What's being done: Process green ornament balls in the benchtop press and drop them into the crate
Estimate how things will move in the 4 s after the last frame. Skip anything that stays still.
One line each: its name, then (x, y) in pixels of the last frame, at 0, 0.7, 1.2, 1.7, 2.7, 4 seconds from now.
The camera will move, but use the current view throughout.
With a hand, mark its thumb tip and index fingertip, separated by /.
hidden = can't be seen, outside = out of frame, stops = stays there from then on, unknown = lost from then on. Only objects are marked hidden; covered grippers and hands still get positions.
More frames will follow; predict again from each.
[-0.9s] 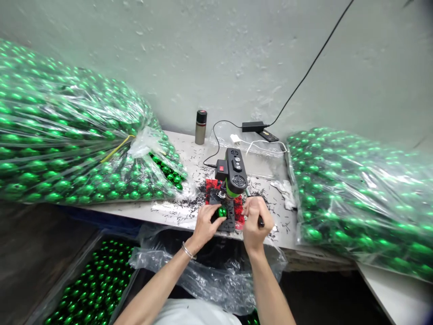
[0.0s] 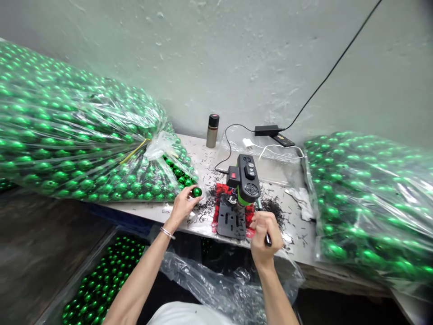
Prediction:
black press lever handle: (266, 235) (272, 220) stops
green ornament ball: (197, 192) (214, 231) (222, 244) (223, 239) (222, 240) (234, 240)
left hand: (201, 195)/(198, 187) (219, 240)/(217, 223) (219, 252)/(222, 227) (217, 248)/(223, 225) (215, 241)/(219, 223) (194, 206)/(190, 199)
right hand: (260, 220)/(252, 229) (237, 237)/(238, 228) (218, 250)/(224, 236) (219, 244)/(226, 234) (217, 245)/(226, 236) (240, 238)/(232, 239)

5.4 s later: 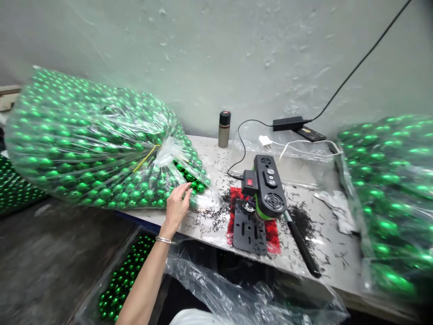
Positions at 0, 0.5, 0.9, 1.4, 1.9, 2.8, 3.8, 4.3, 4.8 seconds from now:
green ornament ball: hidden (204, 187) (205, 196) (236, 219) (236, 224) (253, 255) hidden hidden hidden
green ornament ball: hidden hidden hidden hidden hidden hidden hidden (209, 186) (211, 211)
left hand: (192, 190)/(194, 184) (205, 191)/(206, 185) (203, 195)/(208, 191) (233, 216)/(236, 216) (234, 220)/(241, 221) (248, 250)/(260, 244) (196, 184)/(199, 182) (210, 191)/(211, 187) (219, 217)/(213, 206)

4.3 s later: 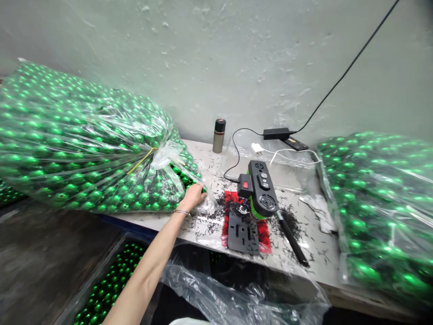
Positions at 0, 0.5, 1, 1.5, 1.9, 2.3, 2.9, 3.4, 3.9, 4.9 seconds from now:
black press lever handle: (294, 243) (294, 243) (294, 243) (294, 243) (294, 243) (294, 243) (294, 243) (294, 243) (294, 243) (287, 261)
green ornament ball: (204, 190) (208, 213) (228, 242) (235, 246) (229, 236) (234, 239) (236, 243) (231, 234) (240, 227) (245, 227)
left hand: (205, 194)/(206, 190) (215, 219)/(209, 208) (229, 250)/(229, 233) (232, 257)/(234, 238) (232, 243)/(230, 229) (236, 248)/(234, 232) (239, 255)/(237, 234) (233, 238)/(231, 226) (246, 230)/(241, 221) (247, 232)/(245, 222)

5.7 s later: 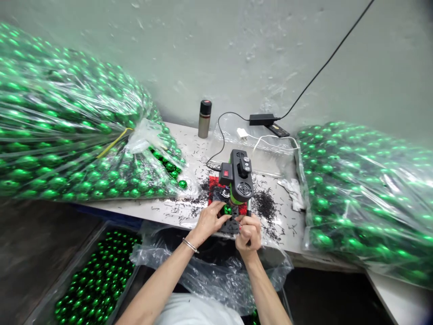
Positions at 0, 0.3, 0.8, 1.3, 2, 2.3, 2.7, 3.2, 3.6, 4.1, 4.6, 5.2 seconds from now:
black press lever handle: (248, 235) (262, 234) (266, 231) (265, 234) (266, 233) (268, 232) (260, 238) (249, 234) (273, 228) (266, 231) (264, 233) (272, 226)
green ornament ball: (182, 184) (182, 184) (188, 187) (196, 190) (219, 204) (226, 207) (228, 210) (229, 209) (226, 211) (201, 280) hidden hidden
green ornament ball: hidden hidden hidden hidden hidden hidden hidden hidden hidden hidden (181, 176) (218, 203)
left hand: (228, 215)/(227, 205) (228, 215)/(226, 205) (185, 190)/(188, 184) (199, 190)/(198, 186) (222, 207)/(219, 199) (225, 211)/(223, 201) (227, 214)/(226, 205) (227, 214)/(226, 205) (227, 216)/(225, 206) (182, 181)/(185, 178) (188, 179)/(185, 172) (222, 204)/(219, 199)
right hand: (244, 230)/(239, 234) (259, 221)/(251, 231) (260, 215)/(251, 227) (260, 217)/(251, 230) (260, 215)/(252, 230) (262, 215)/(253, 228) (256, 222)/(248, 232) (247, 232)/(239, 235) (263, 211)/(256, 226) (261, 213)/(254, 229) (258, 216)/(252, 231) (264, 207)/(258, 223)

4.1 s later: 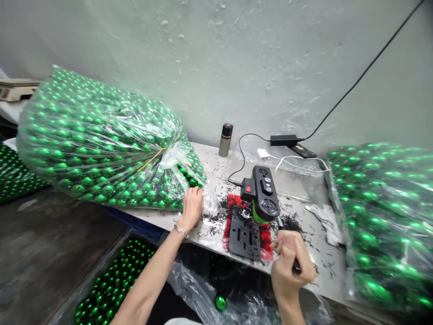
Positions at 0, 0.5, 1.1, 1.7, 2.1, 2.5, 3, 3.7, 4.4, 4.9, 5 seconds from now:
black press lever handle: (293, 260) (291, 262) (300, 255) (293, 261) (274, 262) (270, 260) (299, 256) (296, 259) (292, 261) (276, 265) (274, 264)
green ornament ball: hidden (203, 192) (238, 222) (246, 231) (247, 232) (247, 231) (236, 264) hidden hidden hidden hidden
green ornament ball: hidden hidden (206, 190) (206, 190) (206, 190) (206, 190) (206, 190) (209, 194) (245, 232) stops
left hand: (203, 196)/(206, 194) (209, 195)/(206, 188) (242, 225)/(239, 218) (248, 237)/(248, 226) (248, 237)/(246, 226) (249, 237)/(247, 226) (240, 268)/(234, 241) (212, 195)/(211, 189) (248, 236)/(246, 226) stops
right hand: (285, 238)/(278, 256) (283, 241)/(276, 258) (289, 231)/(283, 249) (284, 241)/(276, 255) (272, 258)/(262, 261) (268, 257)/(260, 262) (290, 231)/(281, 248) (285, 237)/(280, 255) (283, 239)/(276, 252) (272, 255)/(265, 262) (271, 258)/(263, 262)

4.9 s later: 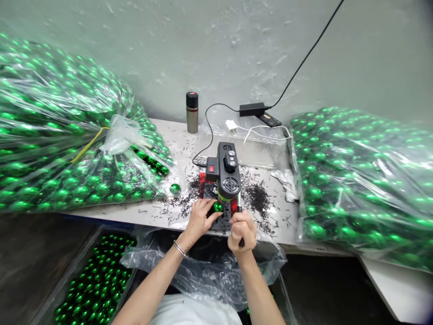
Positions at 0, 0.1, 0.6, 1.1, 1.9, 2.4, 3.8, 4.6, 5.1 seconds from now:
black press lever handle: (241, 235) (240, 233) (238, 232) (256, 228) (251, 231) (252, 231) (240, 232) (253, 231) (250, 232)
green ornament ball: (218, 207) (218, 206) (218, 206) (206, 242) hidden hidden hidden hidden hidden
green ornament ball: (175, 189) (175, 189) (175, 189) (175, 189) (176, 187) (205, 202) (219, 207) (203, 259) hidden
left hand: (220, 211)/(218, 202) (220, 211)/(218, 202) (221, 212)/(219, 202) (215, 256)/(207, 227) (182, 192)/(179, 180) (207, 201)/(204, 196) (219, 211)/(217, 202) (209, 236)/(206, 219) (171, 174)/(172, 171)
right hand: (237, 226)/(231, 234) (237, 229)/(230, 233) (235, 227)/(229, 233) (250, 206)/(241, 223) (244, 212)/(240, 230) (245, 212)/(239, 229) (238, 230)/(230, 233) (246, 212)/(240, 229) (245, 214)/(239, 230)

